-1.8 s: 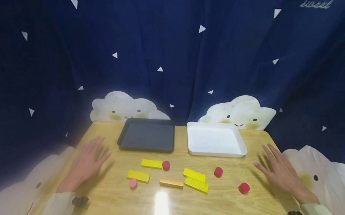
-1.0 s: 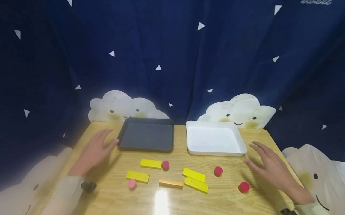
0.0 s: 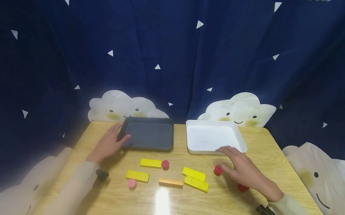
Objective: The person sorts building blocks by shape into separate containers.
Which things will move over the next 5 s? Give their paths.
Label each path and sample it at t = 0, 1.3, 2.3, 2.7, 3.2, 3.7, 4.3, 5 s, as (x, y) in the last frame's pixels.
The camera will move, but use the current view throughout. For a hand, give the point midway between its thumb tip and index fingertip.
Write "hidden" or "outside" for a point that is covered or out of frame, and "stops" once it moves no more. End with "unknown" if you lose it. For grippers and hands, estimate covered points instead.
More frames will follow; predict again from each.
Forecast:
yellow rectangular block: (194, 174) (194, 174) (193, 173) (193, 174) (193, 172) (194, 172) (194, 170) (192, 159)
right hand: (217, 157) (194, 167) (194, 172) (194, 173) (194, 172) (195, 172) (195, 170) (193, 159)

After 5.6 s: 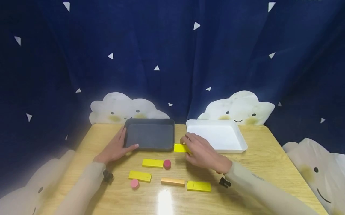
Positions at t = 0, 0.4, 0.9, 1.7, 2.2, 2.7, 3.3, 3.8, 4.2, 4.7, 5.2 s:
yellow rectangular block: (184, 148) (175, 141) (167, 132) (160, 124) (158, 124) (159, 124) stops
right hand: (186, 147) (178, 141) (170, 133) (163, 123) stops

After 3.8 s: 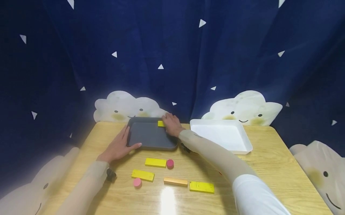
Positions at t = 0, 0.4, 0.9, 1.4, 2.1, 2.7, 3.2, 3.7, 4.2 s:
right hand: (167, 124) (168, 124) (168, 124) (167, 124) (169, 125) (177, 133) (190, 144) (196, 159) (199, 173)

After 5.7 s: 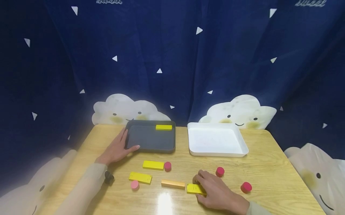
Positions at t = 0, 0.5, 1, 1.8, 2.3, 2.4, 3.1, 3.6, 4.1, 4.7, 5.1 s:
yellow rectangular block with markings: (198, 189) (199, 190) (203, 192) (205, 188) (204, 182) (204, 180) (196, 166) (187, 151) (173, 139) (160, 130) (154, 126)
right hand: (197, 190) (198, 191) (202, 192) (204, 188) (205, 181) (204, 179) (197, 165) (188, 150) (175, 139) (161, 131) (155, 127)

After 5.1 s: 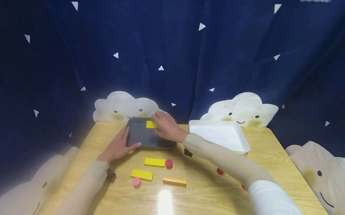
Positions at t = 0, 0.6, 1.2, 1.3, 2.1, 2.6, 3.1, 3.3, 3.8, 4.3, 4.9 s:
yellow rectangular block with markings: (155, 124) (150, 123) (146, 123) (145, 123) (144, 122) (145, 123) (145, 124) stops
right hand: (156, 124) (151, 123) (148, 122) (147, 122) (146, 120) (147, 120) (146, 122) (147, 122) (149, 121) (150, 121) (155, 124)

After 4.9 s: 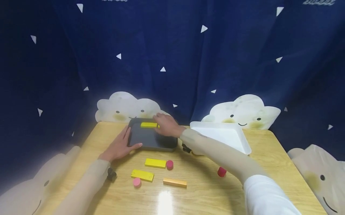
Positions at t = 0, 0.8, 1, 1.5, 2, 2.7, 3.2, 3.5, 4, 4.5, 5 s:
right hand: (156, 125) (167, 134) (169, 137) (176, 147) (177, 161) (175, 176) (175, 181) (175, 182) (175, 182) (176, 185) (178, 185)

